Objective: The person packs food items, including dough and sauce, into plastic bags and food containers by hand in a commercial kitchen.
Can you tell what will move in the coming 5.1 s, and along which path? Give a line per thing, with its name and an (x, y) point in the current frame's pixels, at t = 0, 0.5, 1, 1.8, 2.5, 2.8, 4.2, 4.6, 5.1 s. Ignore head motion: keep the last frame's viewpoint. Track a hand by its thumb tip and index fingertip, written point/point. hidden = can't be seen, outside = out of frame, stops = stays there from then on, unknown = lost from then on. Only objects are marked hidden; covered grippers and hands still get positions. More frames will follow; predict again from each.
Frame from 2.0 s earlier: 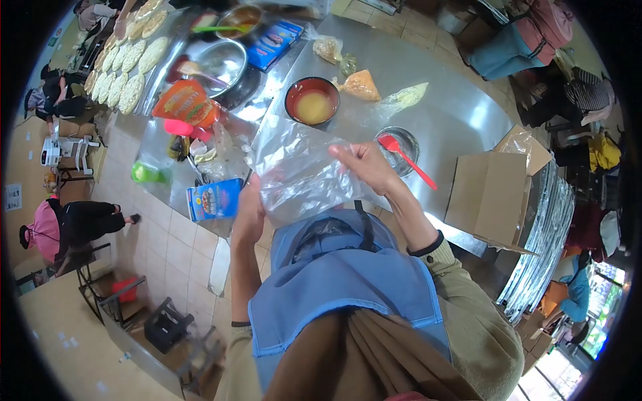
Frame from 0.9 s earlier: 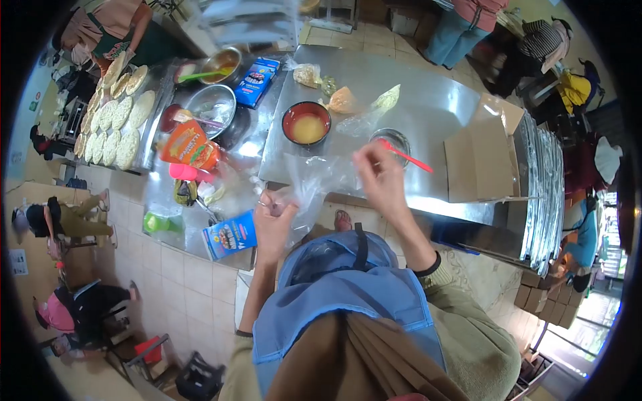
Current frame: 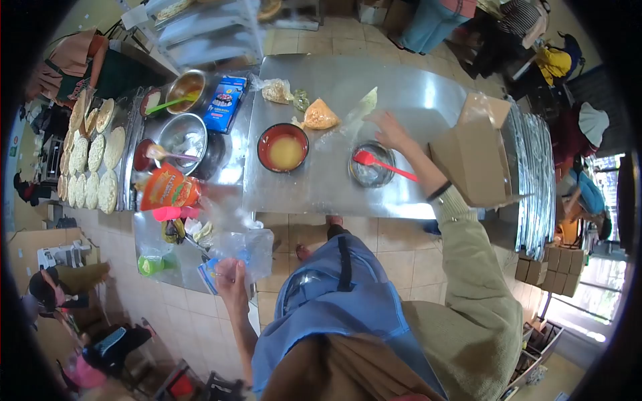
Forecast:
clear plastic bag: (246, 251) (242, 221) (244, 220) (136, 292) hidden hidden (185, 254) (213, 266) (212, 295)
piping bag of pale yellow sauce: (365, 104) (354, 112) (290, 133) (72, 323) hidden (33, 289) (197, 244) (220, 293) (228, 314)
left hand: (240, 263)/(235, 263) (245, 238)/(231, 234) (230, 228)/(220, 218) (87, 299)/(69, 233) unknown
right hand: (375, 134)/(366, 120) (364, 104)/(359, 101) (316, 90)/(303, 94) (43, 305)/(36, 212) unknown

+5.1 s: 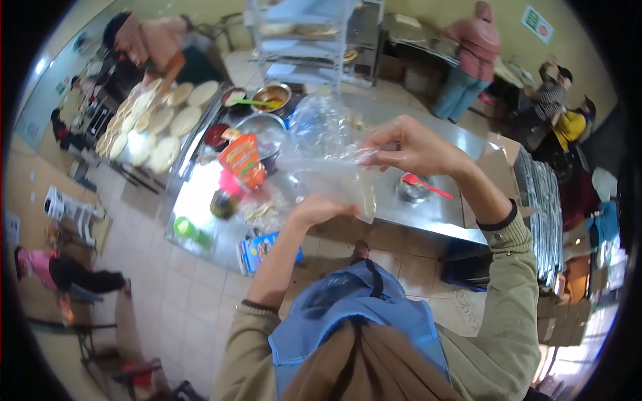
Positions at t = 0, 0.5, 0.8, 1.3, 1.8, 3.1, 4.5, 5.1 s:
clear plastic bag: (329, 180) (321, 195) (321, 216) (309, 215) (298, 266) (179, 363) (97, 202) (106, 226)
piping bag of pale yellow sauce: (346, 188) (323, 206) (324, 218) (307, 224) hidden (178, 365) (97, 202) (106, 226)
left hand: (359, 209)/(356, 188) (343, 214)/(342, 212) (342, 244)/(343, 235) (314, 252)/(314, 250) (298, 275)/(296, 269) (186, 376)/(182, 373) (100, 210)/(99, 206) (106, 230)/(110, 226)
right hand: (367, 162)/(359, 160) (367, 166)/(375, 162) (339, 236)/(325, 223) (351, 178)/(351, 152) (300, 250)/(296, 249) (179, 358)/(177, 352) (92, 204)/(98, 206) (102, 221)/(104, 231)

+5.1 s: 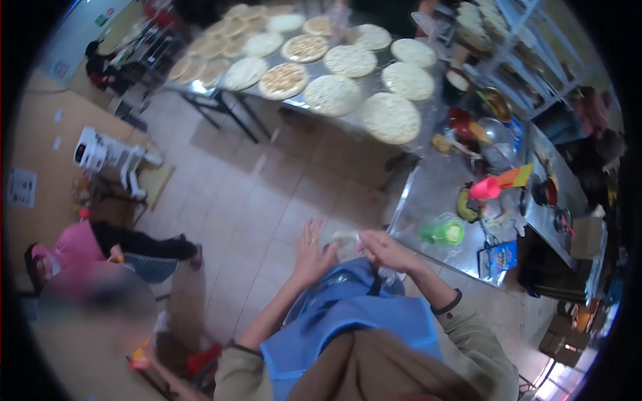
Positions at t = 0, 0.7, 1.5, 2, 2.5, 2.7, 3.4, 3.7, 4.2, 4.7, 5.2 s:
clear plastic bag: (345, 239) (308, 237) (390, 282) (478, 330) (511, 349) (530, 338) (569, 305) (579, 277) (578, 242) (565, 236) (555, 226)
piping bag of pale yellow sauce: (343, 239) (297, 233) (390, 282) (479, 331) (513, 350) (531, 339) (570, 303) (579, 275) (578, 242) (566, 239) (557, 229)
left hand: (331, 242)/(328, 230) (297, 220)/(306, 224) (391, 287)/(383, 282) (464, 328)/(457, 327) (506, 349)/(502, 348) (525, 335)/(522, 333) (570, 303)/(568, 303) (578, 279)/(577, 273) (575, 240)/(575, 233) (565, 234)/(562, 228) (551, 221)/(551, 217)
right hand: (361, 235)/(357, 253) (332, 247)/(321, 243) (402, 274)/(401, 265) (476, 340)/(484, 332) (506, 354)/(504, 354) (525, 344)/(526, 343) (571, 307)/(573, 303) (580, 278)/(582, 274) (579, 241)/(579, 240) (563, 230)/(563, 229) (556, 220)/(554, 219)

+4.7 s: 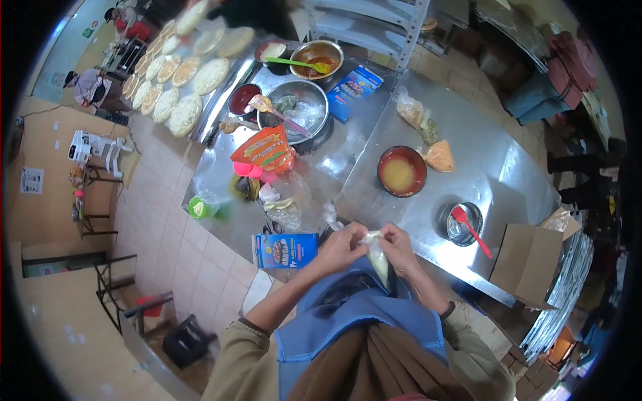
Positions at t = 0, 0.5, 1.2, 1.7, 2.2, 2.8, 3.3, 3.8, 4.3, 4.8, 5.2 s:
clear plastic bag: (376, 253) (342, 226) (333, 209) (315, 226) (302, 213) (329, 188) (335, 189) (296, 189) (288, 203) (278, 217) (269, 232)
piping bag of pale yellow sauce: (378, 259) (346, 234) (336, 213) (318, 228) (304, 214) (329, 191) (336, 190) (296, 189) (290, 209) (280, 223) (271, 235)
small bag of green herbs: (286, 103) (286, 103) (286, 103) (280, 107) (290, 86) (449, 127) stops
left hand: (368, 248)/(365, 235) (332, 217)/(325, 209) (326, 211)/(321, 207) (308, 224)/(304, 222) (297, 212)/(294, 212) (324, 190)/(315, 183) (337, 192)/(332, 180) (304, 198)/(304, 175) (299, 209)/(298, 204) (288, 220)/(284, 218) (282, 229)/(280, 229)
right hand: (374, 239)/(376, 237) (341, 216)/(342, 213) (347, 177)/(347, 178) (282, 105)/(278, 98) (298, 90)/(298, 86) (448, 115)/(452, 101) (343, 182)/(335, 174) (306, 186)/(293, 177) (291, 146)/(291, 139) (303, 117)/(295, 104) (306, 166)/(310, 150)

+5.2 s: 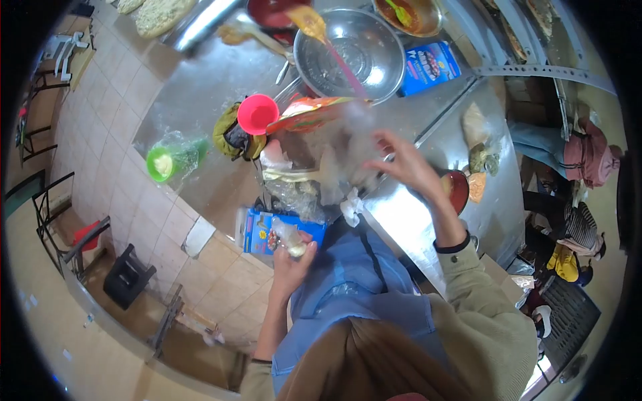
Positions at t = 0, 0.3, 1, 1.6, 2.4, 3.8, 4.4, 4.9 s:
clear plastic bag: (291, 242) (288, 241) (327, 231) (416, 236) (400, 284) (379, 282) (356, 246) (359, 245)
piping bag of pale yellow sauce: (295, 249) (291, 247) (328, 241) (412, 248) (400, 295) (376, 288) (353, 251) (357, 251)
large steel mixing bowl: (349, 57) (350, 56) (373, 71) (440, 128) (395, 245) (421, 245) stops
yellow spatula with pink handle: (330, 48) (329, 49) (359, 61) (418, 116) (388, 256) (363, 246) (334, 212) (344, 219)
small steel bowl: (466, 249) (466, 249) (466, 249) (466, 249) (466, 249) (466, 249) (460, 248) (480, 257)
red silicone spatula: (459, 248) (459, 248) (459, 248) (459, 248) (459, 248) (459, 248) (462, 255) (486, 266)
left hand: (313, 244)/(307, 240) (307, 243)/(303, 242) (348, 236)/(342, 240) (437, 239)/(431, 226) (415, 265)/(410, 260) (393, 278)/(388, 271) (367, 246)/(362, 237) (369, 247)/(362, 243)
right hand: (368, 163)/(374, 136) (386, 89)/(387, 86) (400, 108)/(395, 106) (463, 174)/(458, 164) (416, 262)/(413, 254) (443, 251)/(438, 241) (477, 245)/(477, 237) (493, 251)/(492, 242)

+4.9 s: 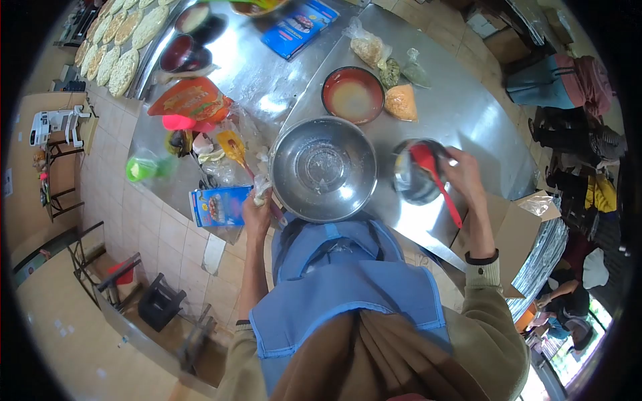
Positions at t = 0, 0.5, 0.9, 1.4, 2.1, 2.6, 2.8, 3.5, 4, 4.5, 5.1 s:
clear plastic bag: (261, 189) (261, 191) (262, 192) (272, 185) (297, 173) (304, 181) (338, 191) (285, 202) (319, 179) (281, 185) (214, 194)
piping bag of pale yellow sauce: (260, 195) (261, 197) (261, 198) (271, 194) (294, 180) (302, 187) (334, 196) (283, 207) (317, 183) (280, 192) (213, 202)
yellow spatula with pink handle: (249, 172) (249, 173) (250, 176) (260, 171) (286, 154) (276, 164) (312, 158) (430, 163) (405, 183) (405, 183) hidden
small steel bowl: (421, 170) (316, 170) (316, 170) (316, 170) hidden hidden hidden hidden hidden hidden hidden
red silicone spatula: (435, 179) (392, 190) stops
red bowl of yellow liquid: (352, 95) (352, 95) (354, 93) (355, 124) (359, 159) stops
left hand: (269, 189)/(267, 189) (271, 191)/(271, 191) (271, 191)/(270, 191) (280, 188)/(280, 191) (304, 175)/(303, 178) (305, 193)/(302, 182) (334, 206)/(331, 188) (298, 201)/(297, 198) (327, 183)/(323, 184) (289, 187)/(288, 176) (219, 196)/(218, 184)
right hand: (444, 160)/(440, 150) (354, 109)/(357, 102) (380, 87)/(378, 77) (387, 109)/(381, 94) (386, 148)/(388, 138) (367, 172)/(359, 170) (329, 194)/(314, 178) (438, 179)/(433, 176) (424, 137)/(423, 132) (313, 69)/(302, 63) (202, 66)/(196, 66)

